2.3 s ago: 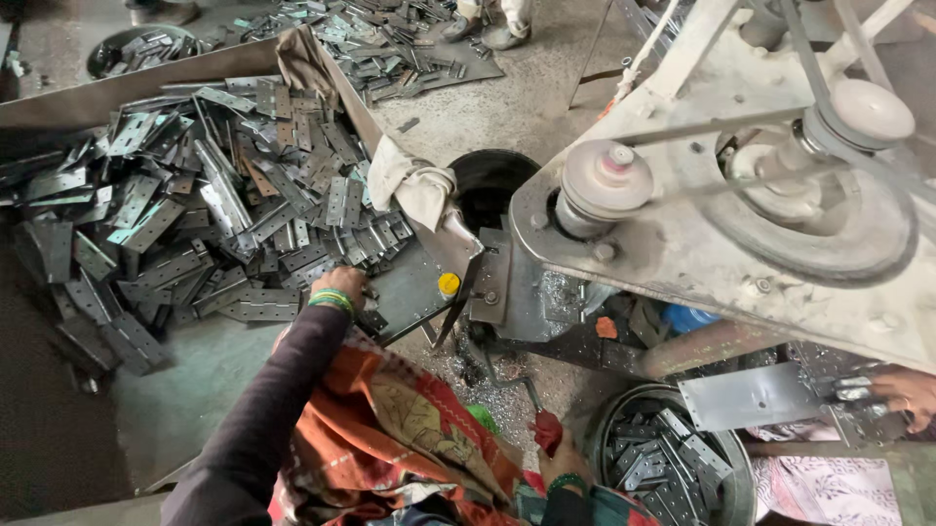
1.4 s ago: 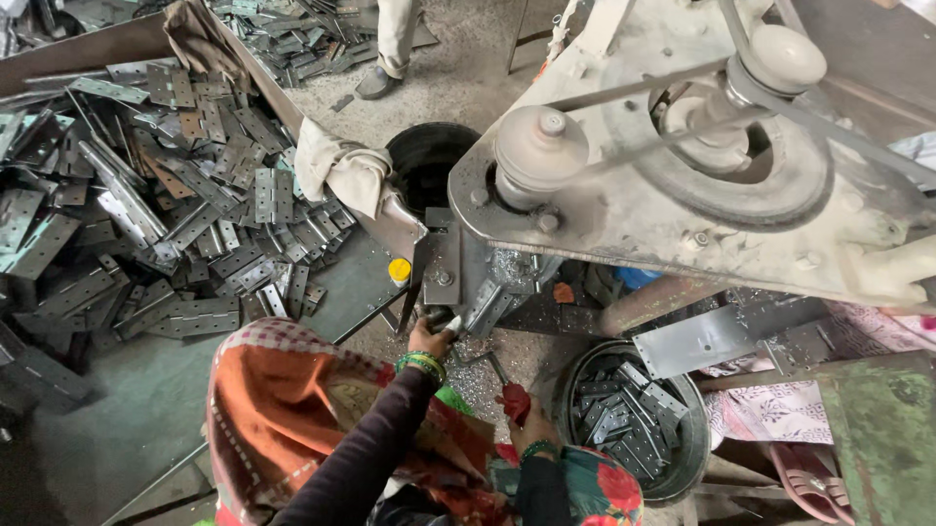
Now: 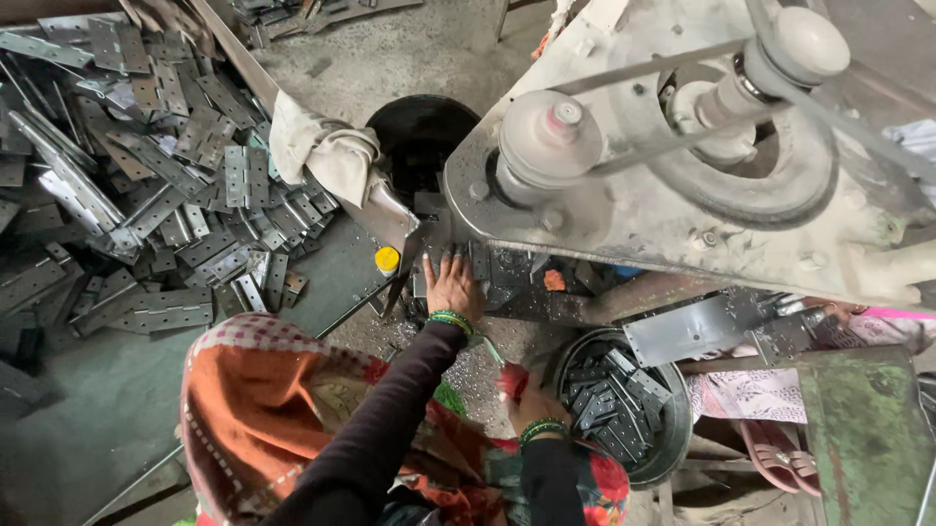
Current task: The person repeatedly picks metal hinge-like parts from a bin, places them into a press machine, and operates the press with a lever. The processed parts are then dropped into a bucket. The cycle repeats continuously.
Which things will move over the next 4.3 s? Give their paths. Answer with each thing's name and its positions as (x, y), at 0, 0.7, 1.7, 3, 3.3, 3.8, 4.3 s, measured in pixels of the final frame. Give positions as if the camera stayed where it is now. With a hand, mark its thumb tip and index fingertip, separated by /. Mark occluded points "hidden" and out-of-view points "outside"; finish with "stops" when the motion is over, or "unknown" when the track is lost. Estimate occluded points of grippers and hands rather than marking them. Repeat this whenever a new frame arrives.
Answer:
steel hinge: (474, 267) (469, 259) (469, 253) (456, 231) (454, 227) (450, 231) (468, 298)
left hand: (479, 287)/(465, 254) (467, 275)/(465, 240) (456, 268)/(465, 234) (463, 250)/(466, 223) (464, 250)/(468, 223) (463, 249)/(468, 222) (458, 331)/(465, 294)
right hand: (506, 400)/(534, 381) (492, 389)/(522, 373) (505, 390)/(533, 376) (499, 393)/(525, 374) (497, 389)/(521, 371) (491, 392)/(514, 371) (509, 405)/(529, 374)

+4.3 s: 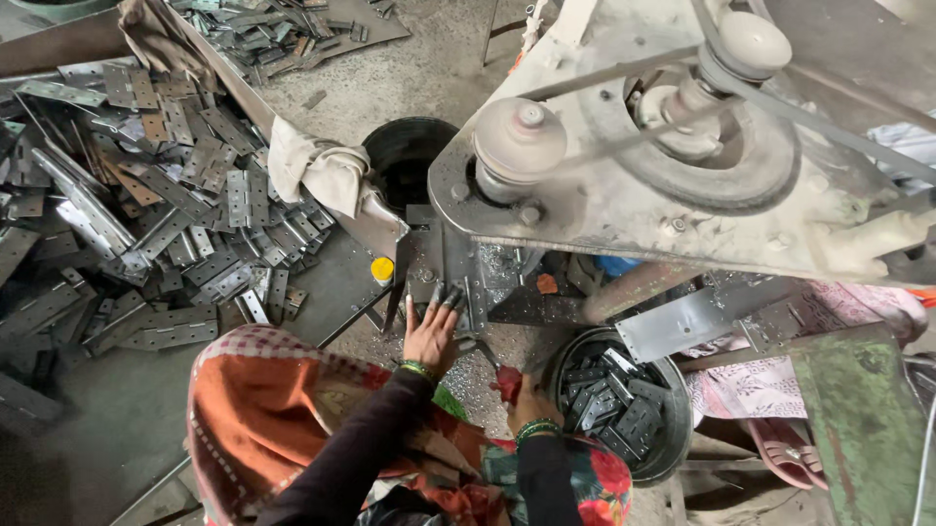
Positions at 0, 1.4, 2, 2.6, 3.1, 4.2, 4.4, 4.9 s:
steel hinge: (462, 304) (466, 276) (464, 278) (466, 277) (465, 268) (460, 263) stops
left hand: (455, 337)/(459, 299) (465, 291)/(460, 262) (458, 303)/(456, 273) (458, 307)/(457, 279) (458, 287)/(456, 266) (455, 275)/(455, 249) (455, 272)/(458, 244) (455, 287)/(456, 262)

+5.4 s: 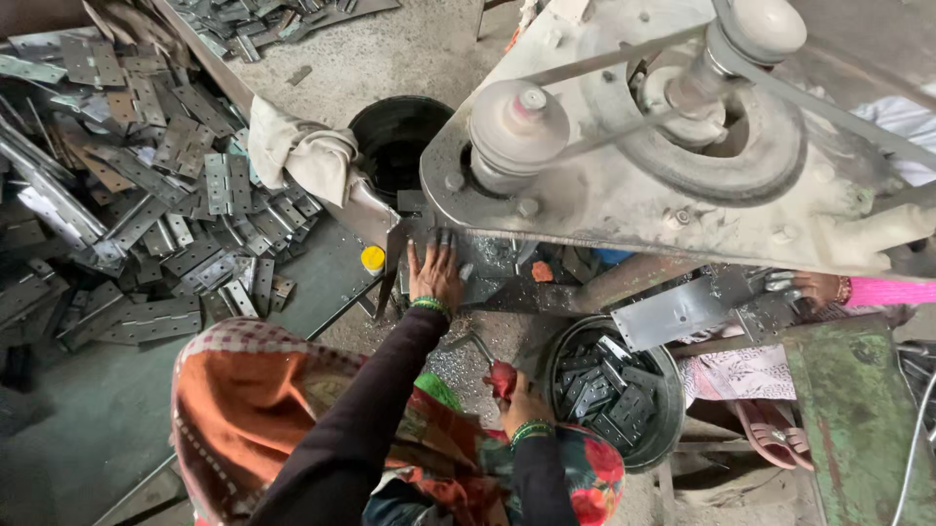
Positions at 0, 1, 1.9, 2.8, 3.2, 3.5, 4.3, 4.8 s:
steel hinge: hidden hidden (331, 276) (334, 274) (458, 272) (464, 270) (456, 263) (457, 263)
left hand: (465, 267)/(454, 236) (239, 310)/(217, 313) (333, 260)/(310, 263) (345, 286)/(334, 284) (444, 284)/(425, 262) (466, 290)/(452, 253) (453, 294)/(450, 256) (450, 293)/(449, 261)
right hand: (499, 403)/(518, 373) (497, 401)/(515, 374) (498, 400)/(516, 373) (495, 400)/(514, 377) (497, 403)/(513, 374) (496, 403)/(511, 377) (497, 394)/(517, 364) (483, 388)/(511, 370)

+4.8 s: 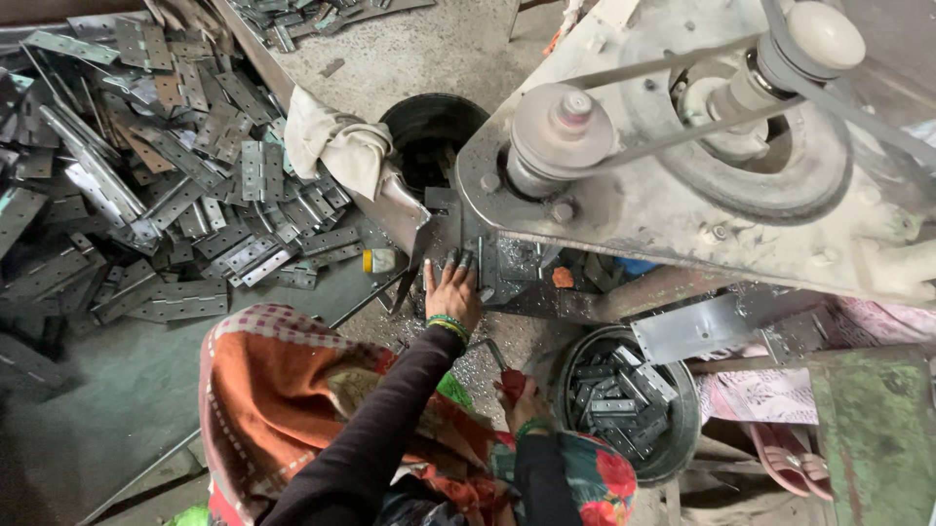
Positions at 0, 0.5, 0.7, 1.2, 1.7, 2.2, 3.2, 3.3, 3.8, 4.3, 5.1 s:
steel hinge: (480, 264) (478, 263) (479, 262) (477, 257) (474, 250) (474, 252) (471, 243) (477, 257) (495, 304) (481, 271) (479, 263)
left hand: (471, 294)/(472, 262) (470, 290)/(472, 267) (468, 289)/(472, 269) (469, 282)/(470, 253) (471, 259)/(476, 235) (466, 274)/(475, 241) (491, 260)/(476, 223) (495, 283)/(476, 240) (482, 300)/(488, 287) (483, 301)/(489, 272) (470, 288)/(472, 256)
right hand: (496, 392)/(525, 375) (499, 394)/(529, 372) (502, 390)/(531, 367) (499, 397)/(524, 372) (497, 388)/(520, 364) (507, 390)/(529, 371) (519, 401)/(534, 370) (521, 400)/(539, 370) (508, 398)/(532, 371) (509, 402)/(530, 372) (504, 392)/(531, 370)

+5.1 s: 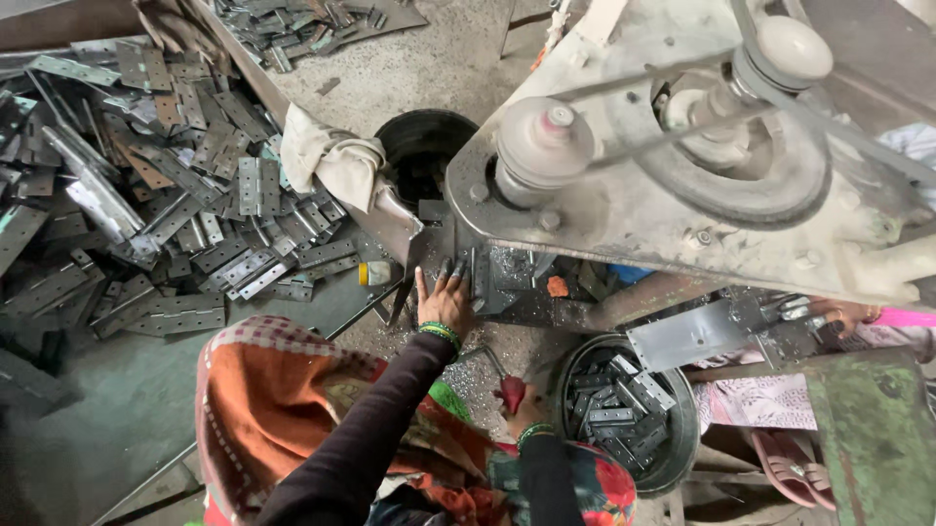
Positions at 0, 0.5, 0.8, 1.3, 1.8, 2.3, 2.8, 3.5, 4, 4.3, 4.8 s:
steel hinge: (472, 273) (471, 274) (473, 272) (473, 272) (472, 272) (471, 265) (466, 265) (464, 261) (469, 272) (453, 288) hidden
left hand: (464, 298)/(466, 266) (460, 307)/(465, 275) (463, 299)/(464, 271) (460, 302)/(468, 272) (462, 305)/(467, 275) (462, 297)/(469, 269) (465, 283)/(468, 255) (473, 271)/(469, 244) (481, 299)/(472, 262) (459, 306)/(464, 283) (470, 280)/(472, 250)

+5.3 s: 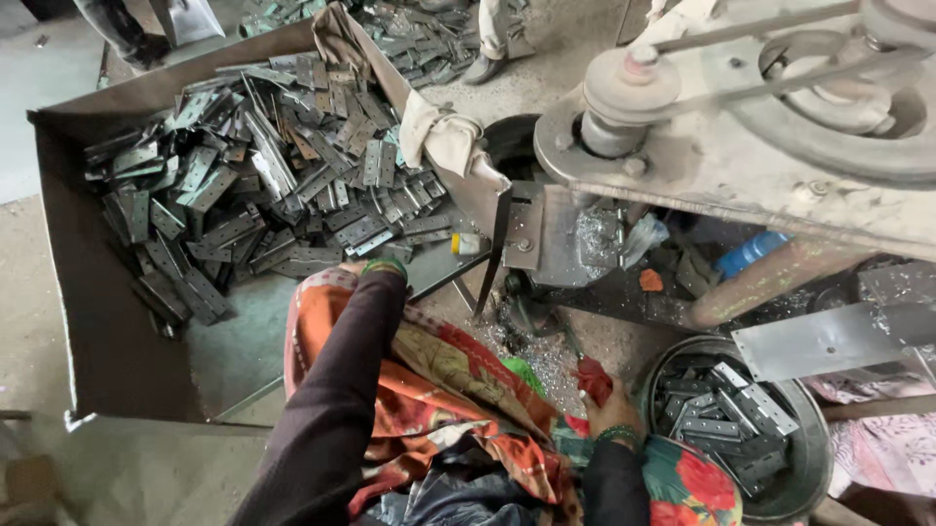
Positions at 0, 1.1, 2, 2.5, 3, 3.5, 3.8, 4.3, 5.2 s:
bent metal lever with red cloth grip: (591, 376) (605, 389) (609, 394) (608, 395) (607, 394) (604, 391) stops
small bottle with yellow cap: (467, 244) (472, 247) (481, 239) (481, 237) (485, 247) stops
steel hinge: hidden (393, 251) (393, 251) (393, 251) (393, 251) (393, 251) (393, 251) (392, 254) (557, 259)
left hand: (399, 278)/(391, 269) (466, 260)/(473, 237) (467, 256)/(476, 232) (472, 265)/(466, 235) (473, 265)/(476, 243) (447, 248)/(438, 237) (438, 236)/(429, 238) (437, 259)/(424, 254) (573, 312)/(575, 276)
right hand: (583, 397)/(608, 377) (599, 412)/(626, 391) (602, 415)/(629, 395) (602, 415)/(629, 396) (602, 415)/(629, 396) (599, 411)/(625, 393) stops

